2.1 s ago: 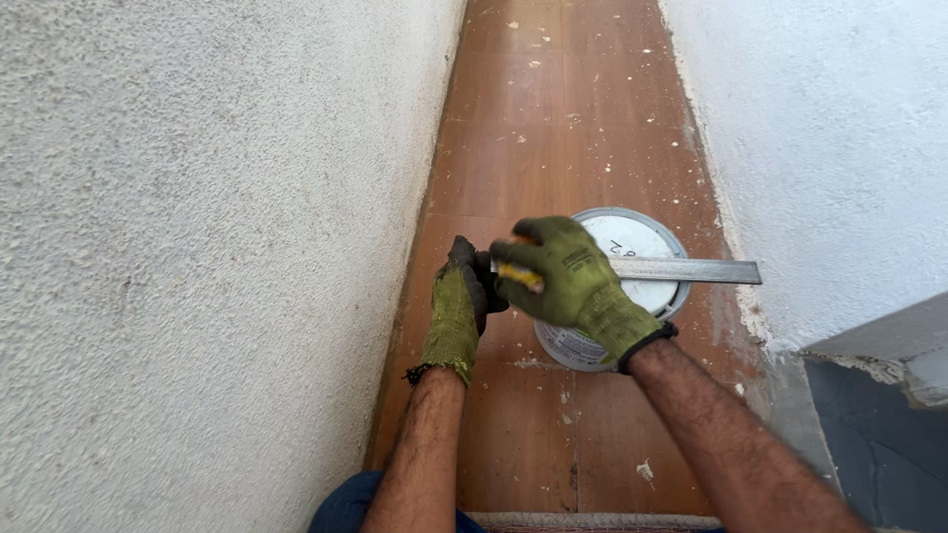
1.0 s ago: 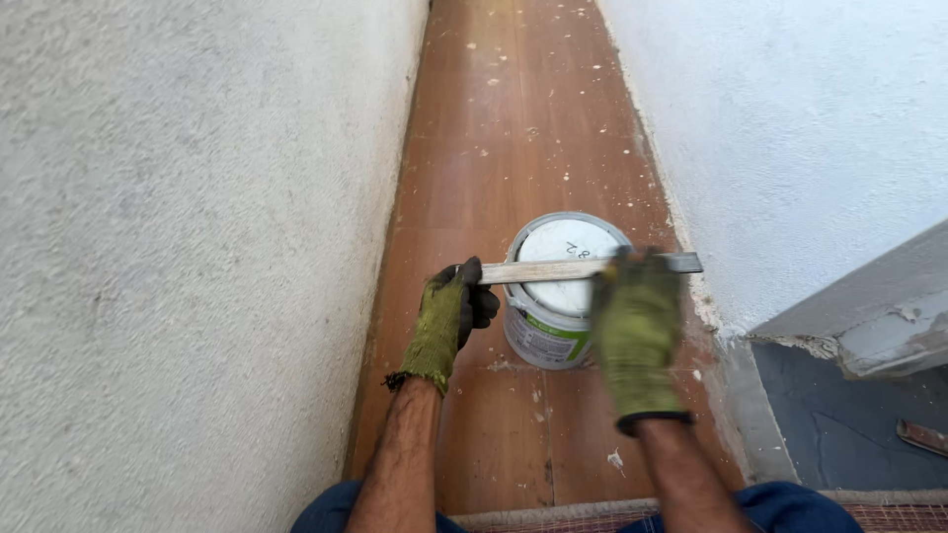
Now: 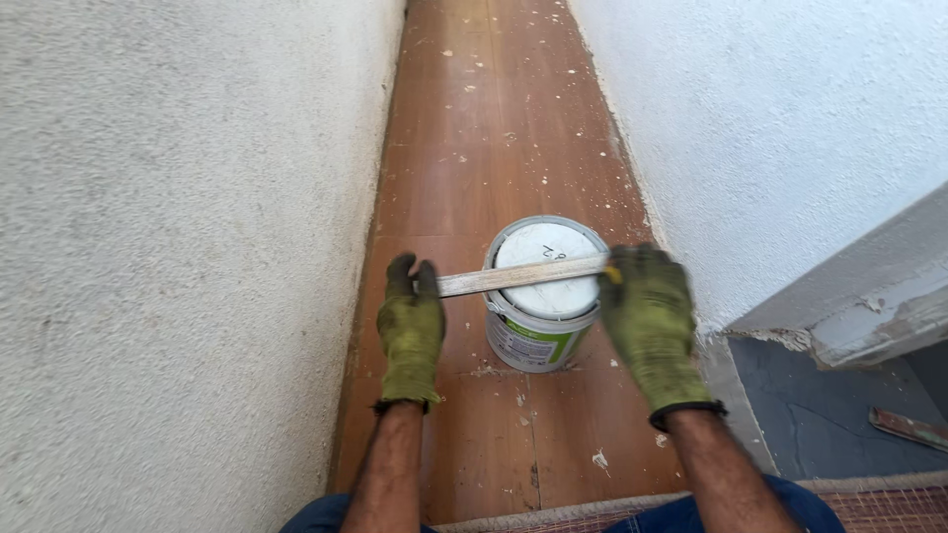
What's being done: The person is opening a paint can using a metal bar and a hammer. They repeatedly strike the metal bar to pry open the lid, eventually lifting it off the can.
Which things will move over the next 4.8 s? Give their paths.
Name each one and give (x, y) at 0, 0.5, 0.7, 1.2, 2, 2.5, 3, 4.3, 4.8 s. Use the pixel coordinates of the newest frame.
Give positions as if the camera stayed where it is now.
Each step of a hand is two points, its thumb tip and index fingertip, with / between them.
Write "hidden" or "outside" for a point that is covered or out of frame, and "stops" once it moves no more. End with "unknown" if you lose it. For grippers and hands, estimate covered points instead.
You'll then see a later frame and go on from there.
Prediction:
flat metal bar: (530, 272) (548, 277) (554, 279) (555, 278) (541, 280) (530, 283) (534, 284) (511, 289) (502, 289)
small yellow and orange hand tool: (616, 272) (609, 271) (499, 301) (488, 301) (619, 271) (618, 273) (628, 283) (554, 276) (565, 282)
left hand: (426, 266)/(411, 262) (479, 301)/(478, 275) (484, 300)/(483, 272) (477, 299)/(477, 271) (492, 323)/(510, 266) (489, 323)/(497, 268) (490, 299)/(500, 273) (491, 298)/(469, 299) (494, 314)/(483, 277)
right hand: (606, 278)/(616, 255) (594, 278)/(607, 251) (507, 314)/(509, 275) (492, 317)/(498, 275) (604, 282)/(611, 249) (613, 281)/(623, 249) (601, 286)/(620, 256) (542, 283)/(552, 247) (549, 295)/(556, 260)

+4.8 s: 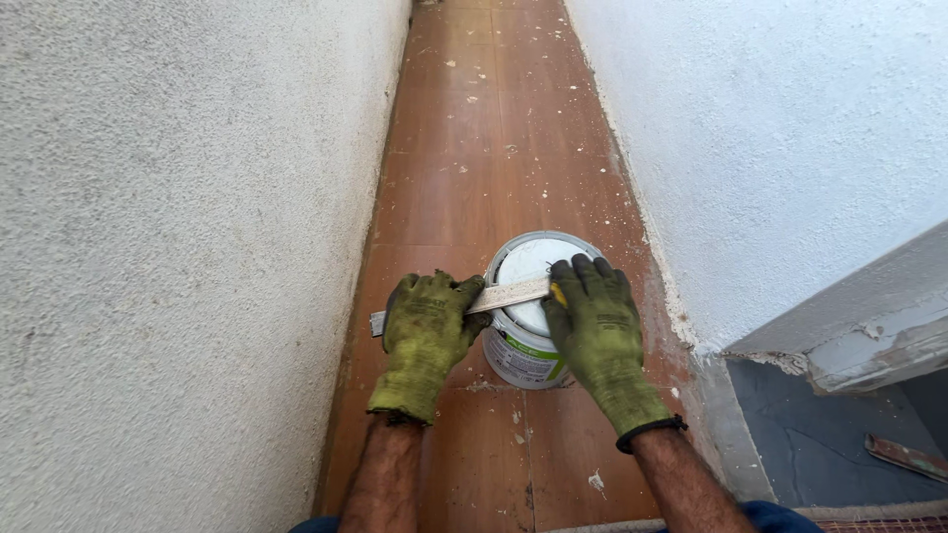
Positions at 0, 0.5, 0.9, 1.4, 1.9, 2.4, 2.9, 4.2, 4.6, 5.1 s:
flat metal bar: (496, 296) (494, 294) (474, 296) (464, 299) (464, 300) (466, 299) (461, 302) (459, 294) (440, 284) (468, 276)
small yellow and orange hand tool: (560, 290) (588, 278) (632, 277) (617, 289) (583, 295) (619, 295) (586, 308) (576, 300) (571, 297) (564, 293)
left hand: (487, 322)/(477, 283) (480, 314)/(478, 282) (458, 315)/(459, 296) (442, 320)/(446, 302) (483, 317)/(474, 287) (478, 314)/(470, 294) (475, 317)/(471, 291) (472, 309)/(464, 294) (458, 292)/(443, 280) (476, 292)/(469, 263)
right hand: (543, 303)/(551, 267) (578, 292)/(579, 260) (599, 286)/(616, 257) (592, 298)/(595, 269) (564, 302)/(565, 277) (597, 299)/(603, 274) (576, 303)/(577, 284) (565, 294)/(569, 275) (652, 276)/(651, 258) (633, 248)/(634, 226)

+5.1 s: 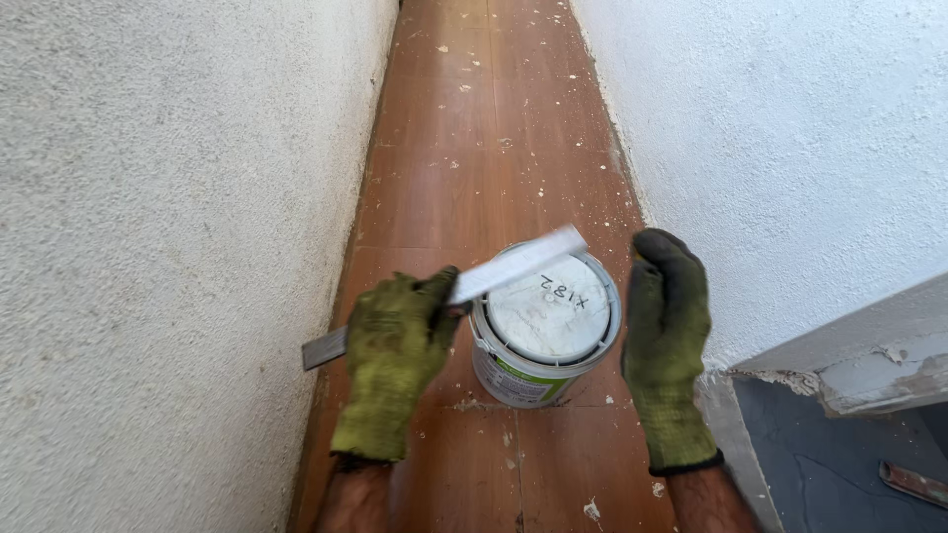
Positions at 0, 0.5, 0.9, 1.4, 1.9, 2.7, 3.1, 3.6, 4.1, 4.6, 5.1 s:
flat metal bar: (452, 293) (462, 313) (468, 320) (478, 308) stops
small yellow and orange hand tool: (559, 316) (553, 311) (544, 323) (527, 309) (517, 330) (524, 318) (532, 318) (542, 316) (546, 316) (550, 312) (539, 320)
left hand: (460, 312)/(453, 277) (483, 344)/(441, 298) (427, 361)/(411, 324) (396, 338)/(385, 319) (439, 341)/(390, 321) (441, 343)/(395, 328) (441, 344)/(391, 328) (441, 344)/(392, 325) (346, 269)/(364, 264) (283, 264)/(351, 267) (294, 261)/(358, 267)
right hand: (639, 271)/(641, 245) (544, 330)/(547, 291) (535, 336)/(539, 297) (515, 339)/(511, 305) (503, 342)/(504, 307) (498, 336)/(497, 306) (502, 330)/(507, 302) (511, 329)/(521, 299) (516, 331)/(520, 299) (520, 330)/(524, 299) (504, 335)/(523, 307)

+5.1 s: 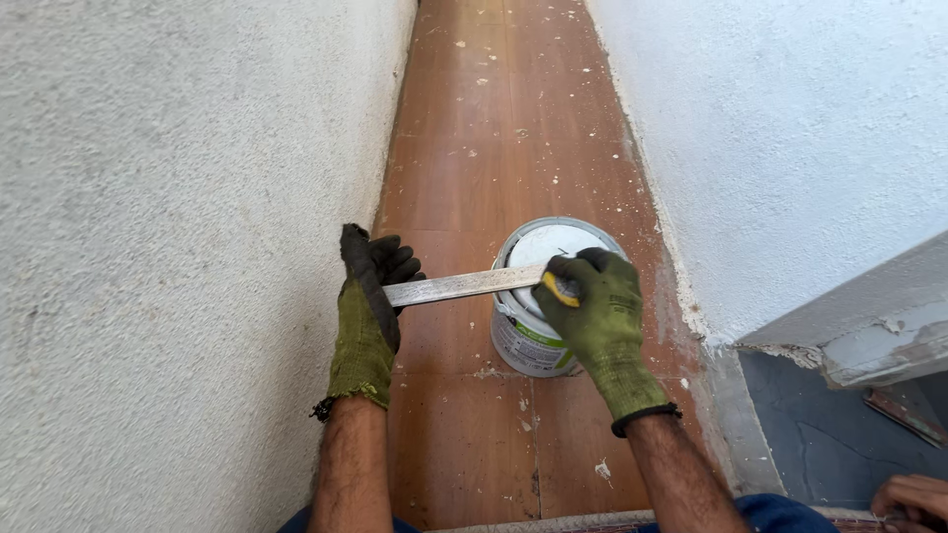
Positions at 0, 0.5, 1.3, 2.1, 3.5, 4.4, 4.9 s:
flat metal bar: (505, 278) (507, 278) (505, 278) (516, 280) (527, 273) (523, 273) (493, 281)
small yellow and orange hand tool: (561, 287) (549, 287) (501, 296) (426, 304) (542, 277) (564, 272) (562, 277)
left hand: (346, 232)/(396, 242) (353, 231)/(401, 243) (349, 232)/(401, 242) (346, 241)/(412, 243) (454, 300)/(464, 268) (435, 306)/(468, 272) (404, 315)/(379, 296)
right hand: (529, 301)/(546, 276) (509, 295)/(536, 275) (477, 299)/(498, 271) (422, 317)/(424, 282) (537, 295)/(542, 261) (557, 297)/(563, 264) (555, 294)/(562, 261)

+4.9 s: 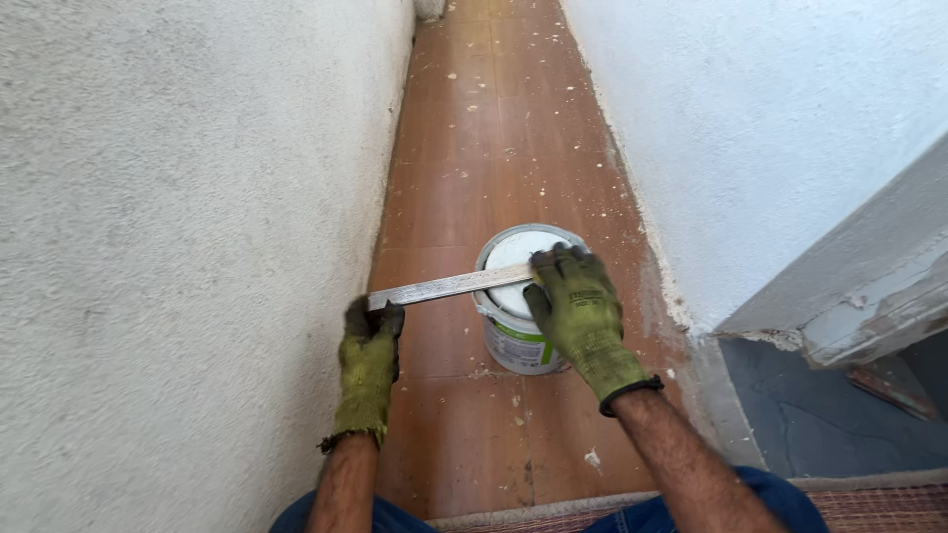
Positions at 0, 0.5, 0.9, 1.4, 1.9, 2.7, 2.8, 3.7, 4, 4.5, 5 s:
flat metal bar: (477, 281) (473, 283) (476, 276) (483, 276) (483, 278) (491, 275) (495, 272) (518, 276) stops
small yellow and orange hand tool: (538, 272) (543, 276) (543, 276) (554, 276) (540, 277) (528, 274) (533, 273) (573, 266) (566, 272) (555, 274) (565, 271)
left hand: (399, 318)/(376, 304) (412, 321)/(355, 298) (451, 316)/(431, 272) (456, 294)/(439, 270) (457, 295)/(417, 272) (447, 287)/(421, 267) (439, 286)/(424, 263) (453, 306)/(445, 261) (398, 294)/(401, 261) (412, 293)/(413, 284) (415, 291)/(410, 286)
right hand: (533, 289)/(537, 259) (537, 289)/(543, 258) (534, 289)/(536, 260) (537, 285)/(541, 267) (529, 292)/(529, 264) (516, 289)/(515, 262) (515, 289)/(515, 262) (557, 279)/(561, 252) (558, 284)/(560, 256) (546, 291)/(547, 259) (553, 284)/(555, 258)

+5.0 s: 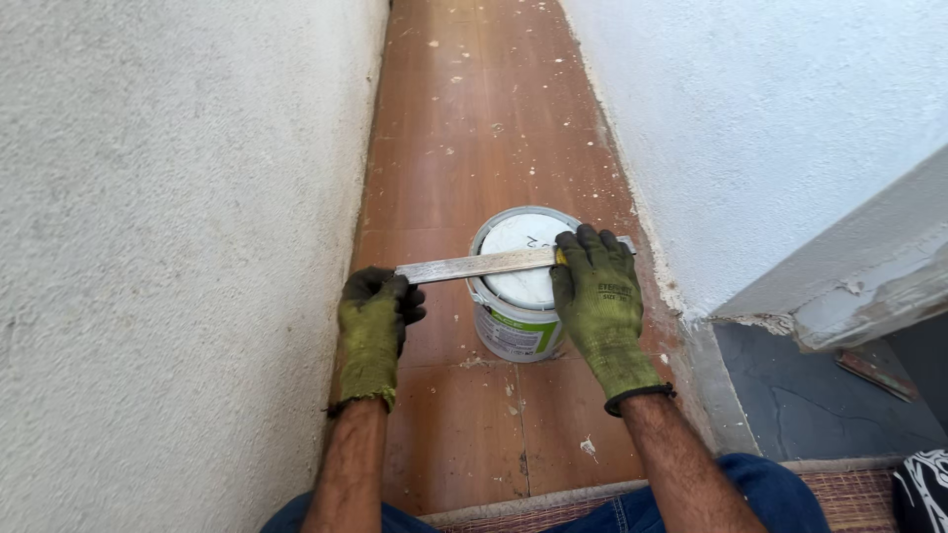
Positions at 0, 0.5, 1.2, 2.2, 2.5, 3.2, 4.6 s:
small yellow and orange hand tool: (560, 256) (556, 256) (523, 270) (530, 260) (543, 255) (533, 262) (541, 274)
left hand: (401, 278)/(395, 273) (468, 292)/(459, 250) (510, 307)/(465, 254) (521, 320)/(473, 253) (518, 317)/(474, 253) (525, 317)/(478, 251) (516, 336)/(499, 256)
right hand: (548, 270)/(549, 243) (540, 273)/(543, 243) (519, 283)/(518, 248) (524, 275)/(524, 242) (526, 274)/(529, 244) (526, 276)/(528, 241) (537, 288)/(537, 254)

